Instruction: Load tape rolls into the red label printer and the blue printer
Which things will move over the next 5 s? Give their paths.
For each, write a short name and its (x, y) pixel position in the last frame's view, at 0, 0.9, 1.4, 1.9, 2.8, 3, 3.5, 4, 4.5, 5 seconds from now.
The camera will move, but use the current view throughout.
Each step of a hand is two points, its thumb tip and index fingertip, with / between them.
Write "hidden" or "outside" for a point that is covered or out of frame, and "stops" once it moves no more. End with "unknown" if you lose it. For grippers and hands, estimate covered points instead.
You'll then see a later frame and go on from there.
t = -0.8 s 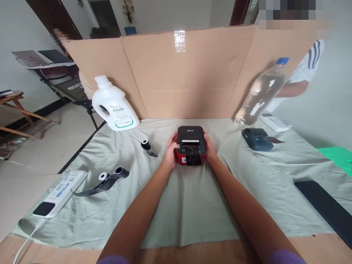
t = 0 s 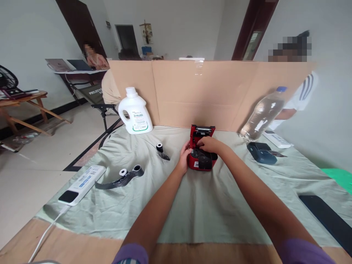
red and black label printer: (201, 153) (196, 153) (193, 154) (197, 151) (202, 149) (202, 150) stops
thin black tape roll with curled tail: (199, 149) (147, 154) (145, 152) stops
black tape roll with wide core: (138, 170) (138, 170) (137, 170) (178, 145) (201, 146) (202, 146) hidden hidden hidden hidden
right hand: (202, 148)/(199, 149) (145, 155)/(142, 153) (139, 171)/(137, 171) (182, 149)/(177, 143) (202, 146)/(196, 145) (202, 145)/(198, 145) (214, 131)/(212, 133) (213, 149)/(212, 137) stops

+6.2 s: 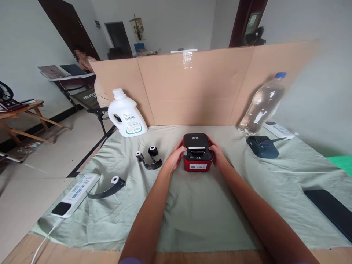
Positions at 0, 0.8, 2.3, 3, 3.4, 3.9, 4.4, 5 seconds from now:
red and black label printer: (197, 153) (198, 152) (168, 130) (138, 138) (137, 139) stops
small dark blue printer: (262, 147) (262, 147) (262, 147) (262, 147) (262, 147) (260, 148) (236, 147) (196, 153)
left hand: (186, 150)/(187, 138) (154, 153)/(152, 150) (150, 129)/(153, 121) (126, 136)/(129, 132) (123, 136)/(122, 129) (199, 214)/(204, 195) (199, 217)/(204, 196) (200, 220)/(203, 197)
right hand: (208, 148)/(204, 137) (209, 145)/(207, 138) (165, 149)/(172, 126) (137, 147)/(140, 137) (158, 153)/(161, 141) (261, 158)/(278, 156) (230, 152)/(246, 151) (190, 161)/(204, 157)

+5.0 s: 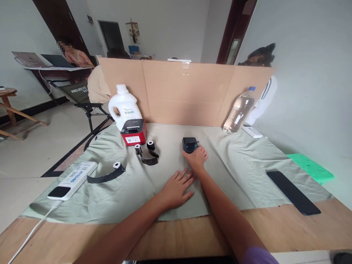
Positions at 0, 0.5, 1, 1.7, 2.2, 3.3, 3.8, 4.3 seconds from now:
left hand: (194, 194)/(196, 178) (178, 150)/(177, 144) (176, 150)/(170, 145) (173, 150)/(167, 146) (176, 151)/(178, 143) (179, 151)/(181, 146) (179, 148)/(183, 139) (185, 137)/(185, 135)

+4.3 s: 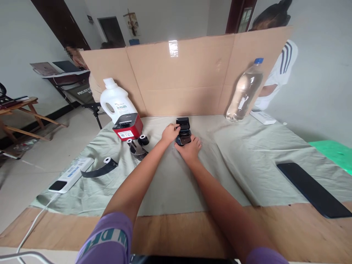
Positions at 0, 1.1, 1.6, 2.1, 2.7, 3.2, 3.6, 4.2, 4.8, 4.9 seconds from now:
thin black tape roll with curled tail: (130, 144) (130, 144) (130, 144) (130, 144) (131, 141) (128, 134) (180, 124) (183, 132) stops
black tape roll with white core: hidden (114, 150) (124, 152) stops
left hand: (180, 128)/(180, 126) (120, 145)/(114, 144) (121, 146)/(117, 145) (110, 156)/(109, 153) (129, 145)/(132, 138) (133, 138)/(132, 132) (180, 127)/(182, 122) (184, 133)/(186, 130) (180, 144)/(187, 135) (182, 149)/(189, 140)
right hand: (177, 143)/(189, 137) (177, 143)/(189, 137) (177, 143)/(189, 137) (177, 143)/(189, 137) (177, 143)/(190, 137) (177, 143)/(189, 137) (177, 142)/(190, 136) (177, 143)/(190, 136) (189, 142)/(192, 136) (195, 133)/(197, 129)

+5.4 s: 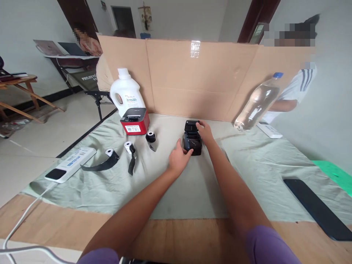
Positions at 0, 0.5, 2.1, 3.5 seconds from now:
small dark blue printer: (192, 139) (192, 142) (193, 143) (230, 134)
left hand: (193, 150)/(179, 139) (192, 156)/(189, 154) unknown
right hand: (197, 123)/(196, 121) (196, 128)/(197, 127) (195, 136)/(196, 132) (226, 139)/(236, 128)

